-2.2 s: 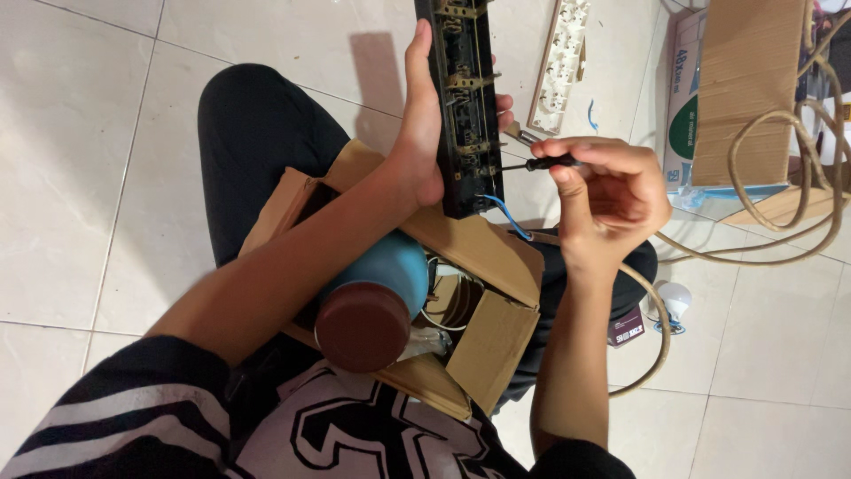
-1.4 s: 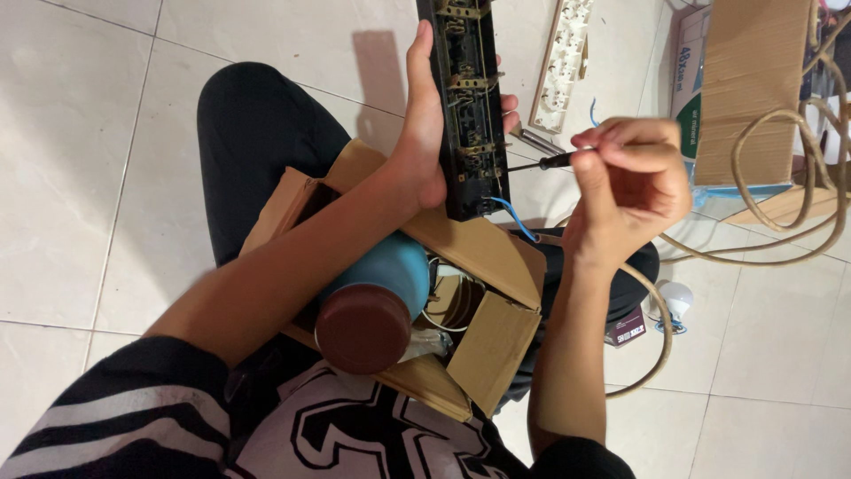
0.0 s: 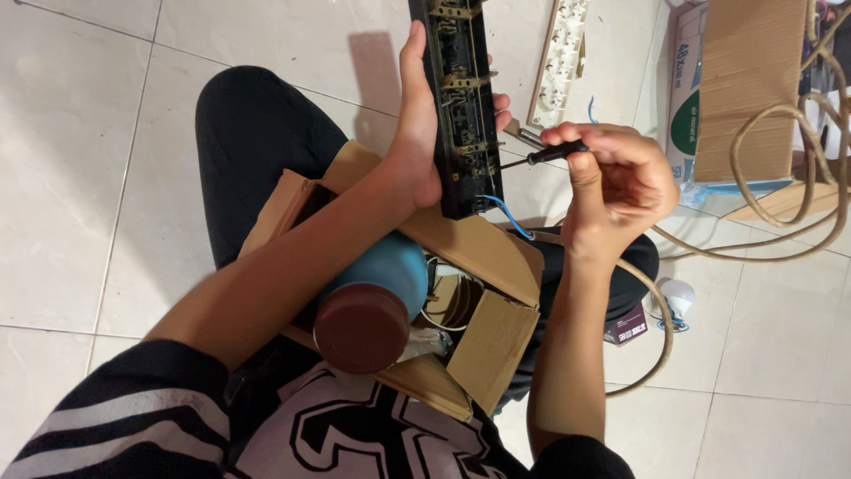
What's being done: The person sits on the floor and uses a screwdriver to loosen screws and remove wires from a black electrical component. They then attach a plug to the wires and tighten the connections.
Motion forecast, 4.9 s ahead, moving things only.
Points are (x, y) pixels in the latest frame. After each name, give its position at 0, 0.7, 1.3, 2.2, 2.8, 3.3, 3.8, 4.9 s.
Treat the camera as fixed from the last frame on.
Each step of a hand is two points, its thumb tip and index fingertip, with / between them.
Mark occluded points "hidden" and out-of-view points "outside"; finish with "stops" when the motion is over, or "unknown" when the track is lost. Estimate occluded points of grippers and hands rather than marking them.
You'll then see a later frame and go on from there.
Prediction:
black power strip housing: (463, 93) (464, 94) (464, 95) (462, 93) (464, 97) (469, 97) (481, 103) (474, 104)
black-handled screwdriver: (545, 154) (551, 162) (552, 160) (546, 162) (544, 162) (551, 177) (550, 194) (582, 199)
beige cable with blue wires: (662, 306) (662, 306) (662, 307) (662, 309) (668, 311) (660, 317) (667, 315) (632, 348)
left hand: (409, 27)/(490, 69) (410, 30)/(494, 67) (410, 28)/(496, 69) (408, 31)/(492, 69) (409, 31)/(490, 64) (424, 39)/(499, 77) (441, 47)/(511, 69) (433, 30)/(502, 69)
right hand: (570, 149)/(590, 142) (561, 155)/(603, 153) (560, 151)/(607, 150) (564, 161)/(598, 161) (557, 159)/(589, 161) (562, 169)/(588, 175) (553, 193)/(568, 180) (518, 189)/(559, 202)

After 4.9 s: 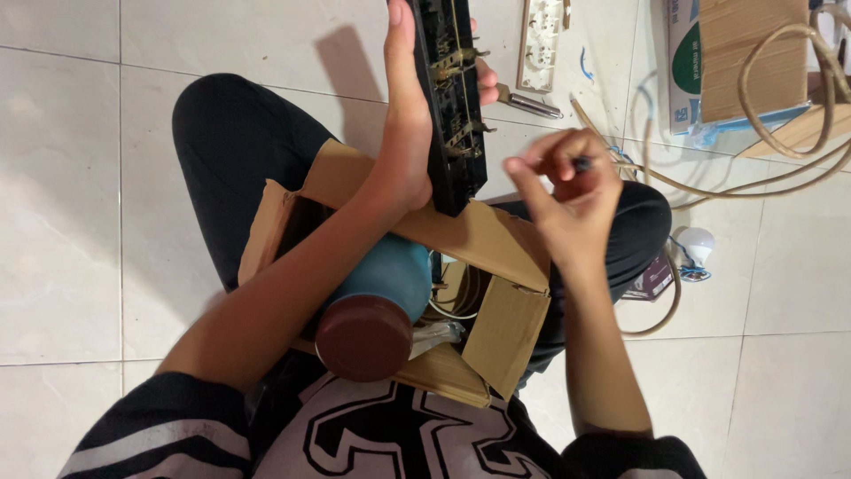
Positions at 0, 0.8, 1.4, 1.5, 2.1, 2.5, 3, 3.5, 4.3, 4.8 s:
black power strip housing: (448, 77) (446, 75) (445, 74) (445, 77) (441, 75) (439, 78) outside outside (450, 32) (550, 93)
black-handled screwdriver: (582, 164) (546, 158) (555, 153) (552, 157) (544, 161) (561, 157) (512, 71) (482, 74) (595, 219) (767, 440)
left hand: (384, 2)/(476, 30) (388, 14)/(476, 27) (385, 14)/(472, 36) (388, 23)/(472, 35) (382, 20)/(472, 32) (383, 8)/(468, 38) outside outside (406, 56)/(527, 35) (477, 32)/(604, 57)
right hand: (512, 162)/(557, 171) (488, 153)/(532, 166) (484, 161)/(534, 166) (483, 159)/(531, 166) (478, 156)/(526, 170) (485, 157)/(535, 166) (474, 85)/(496, 87) (451, 78)/(467, 94) (792, 419)/(749, 387) outside/(697, 456)

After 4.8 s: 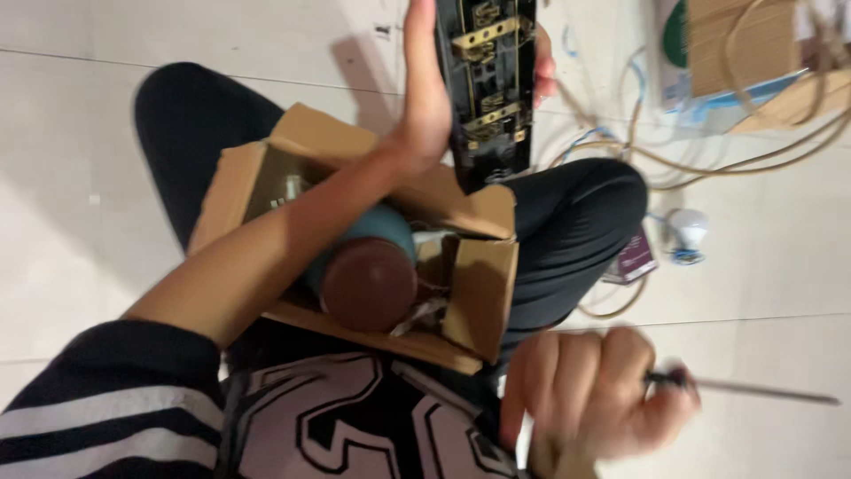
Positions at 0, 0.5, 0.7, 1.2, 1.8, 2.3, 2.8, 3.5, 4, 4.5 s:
black power strip housing: (487, 56) (439, 77) (434, 81) (451, 91) (448, 89) (446, 82) (442, 81) (446, 76) (428, 80) (433, 84)
black-handled screwdriver: (698, 383) (650, 302) (633, 273) (594, 208) (557, 177) (554, 184) (573, 168) (579, 153) (516, 191) (534, 196)
left hand: outside/(537, 21) (368, 24)/(482, 28) (366, 26)/(482, 30) (398, 34)/(490, 73) (393, 38)/(486, 56) (379, 34)/(485, 39) (375, 33)/(476, 44) (381, 46)/(486, 77) (349, 29)/(465, 28) (357, 34)/(470, 33)
right hand: (681, 447)/(635, 406) (680, 411)/(621, 368) (668, 347)/(605, 320) (508, 194)/(555, 211) (481, 143)/(528, 171) (483, 143)/(525, 176) (487, 143)/(541, 169) (484, 143)/(539, 165) (532, 192)/(528, 193) (544, 204)/(550, 192)

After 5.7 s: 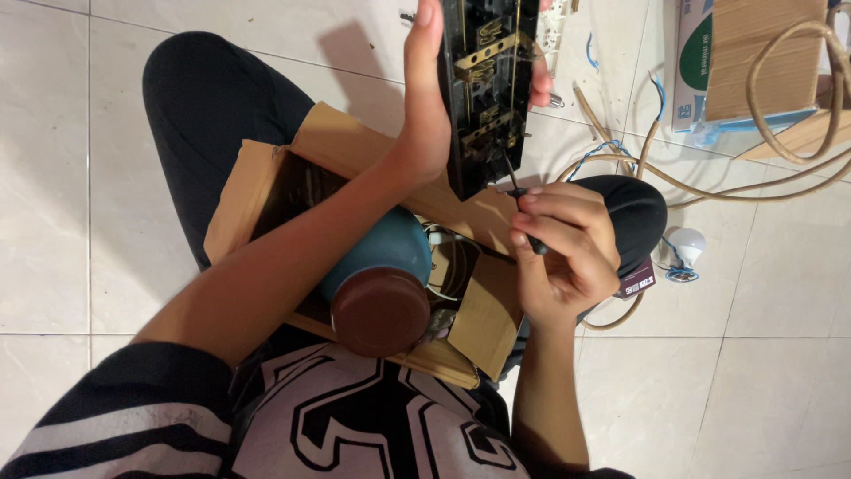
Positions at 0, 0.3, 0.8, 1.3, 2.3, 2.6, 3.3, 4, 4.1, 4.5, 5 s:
black power strip housing: (487, 64) (479, 63) (478, 55) (480, 18) (484, 46) (483, 45) (484, 47) (487, 22) (484, 6) outside outside
black-handled screwdriver: (520, 202) (506, 213) (534, 219) (550, 198) (556, 191) (552, 187) (552, 182) (547, 193) (545, 192) (551, 201) (560, 197)
left hand: (414, 2)/(536, 19) outside/(537, 8) outside/(540, 4) outside/(551, 0) outside/(536, 14) outside/(536, 13) outside/(537, 11) outside/(542, 9) outside/(546, 16) (432, 21)/(542, 33) (424, 24)/(536, 26)
right hand: (507, 220)/(523, 216) (483, 243)/(493, 239) (524, 224)/(572, 226) (552, 208)/(594, 216) (571, 203)/(623, 226) (564, 200)/(615, 224) (565, 192)/(599, 213) (541, 215)/(577, 210) (552, 207)/(586, 214) (548, 212)/(580, 230) (573, 213)/(599, 229)

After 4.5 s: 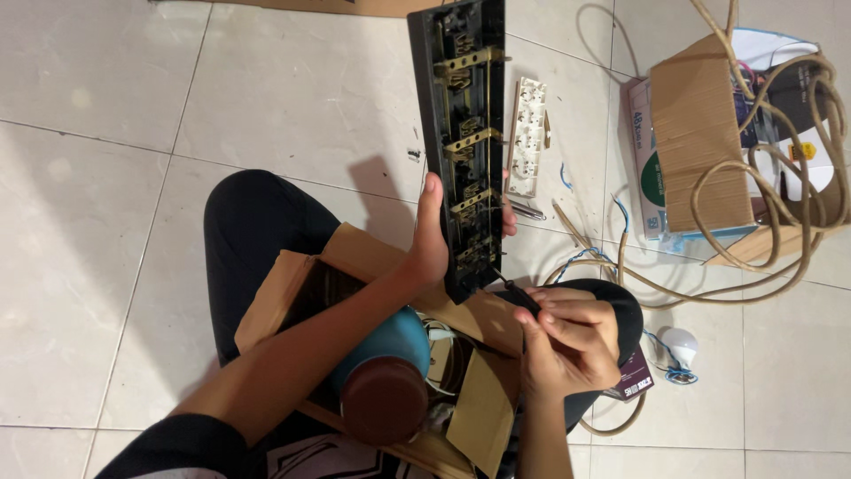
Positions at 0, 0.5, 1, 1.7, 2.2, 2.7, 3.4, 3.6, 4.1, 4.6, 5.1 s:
black power strip housing: (465, 140) (458, 140) (449, 143) (448, 141) (451, 141) (470, 144) (488, 159) stops
black-handled screwdriver: (519, 294) (527, 291) (527, 294) (530, 302) (522, 297) (565, 296) hidden hidden hidden hidden hidden
left hand: (426, 171)/(504, 175) (420, 174)/(498, 171) (408, 171)/(494, 169) (400, 162)/(498, 172) (400, 160)/(499, 171) (427, 159)/(512, 175) (443, 164)/(518, 194) (441, 167)/(513, 202) (443, 170)/(509, 198) (442, 171)/(512, 207) (439, 172)/(504, 194)
right hand: (517, 303)/(543, 317) (538, 303)/(559, 316) (539, 307)/(559, 321) (529, 323)/(558, 332) (525, 308)/(546, 318) (595, 310)/(600, 318) (503, 213)/(513, 201) (509, 216)/(512, 206) (516, 216)/(514, 206) (512, 217)/(516, 209) (504, 224)/(515, 213)

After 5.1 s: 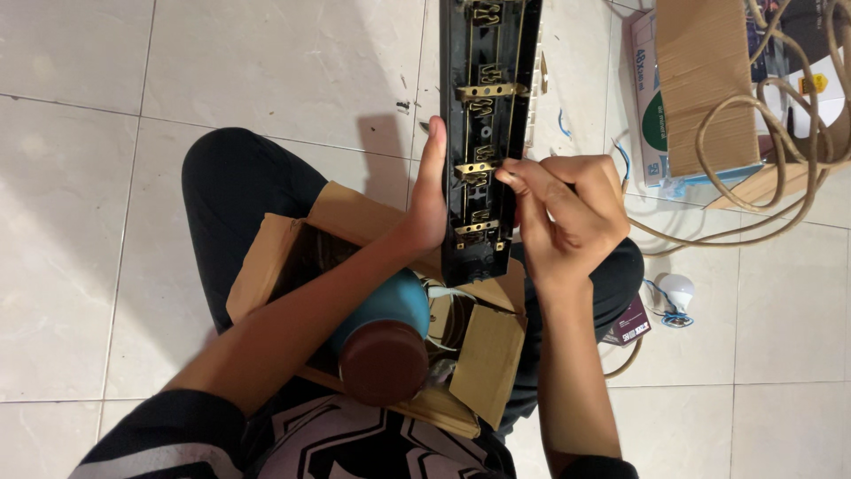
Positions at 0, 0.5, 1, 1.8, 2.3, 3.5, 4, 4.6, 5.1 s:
black power strip housing: (484, 109) (487, 113) (477, 116) (462, 136) (465, 137) (446, 143) stops
black-handled screwdriver: hidden hidden hidden (554, 265) (542, 246) (538, 241) (539, 247) (538, 242) (538, 230)
left hand: (430, 120)/(505, 142) (428, 127)/(513, 156) (420, 122)/(506, 154) (402, 110)/(503, 132) (406, 110)/(504, 126) (374, 124)/(475, 109) (369, 127)/(473, 118) (368, 124)/(472, 109) (379, 121)/(475, 108)
right hand: (505, 175)/(516, 161) (519, 181)/(521, 166) (504, 195)/(533, 165) (708, 274)/(639, 295) (652, 264)/(587, 294) (554, 261)/(585, 265) (565, 267)/(591, 271) (562, 265)/(586, 271) (542, 237)/(562, 226)

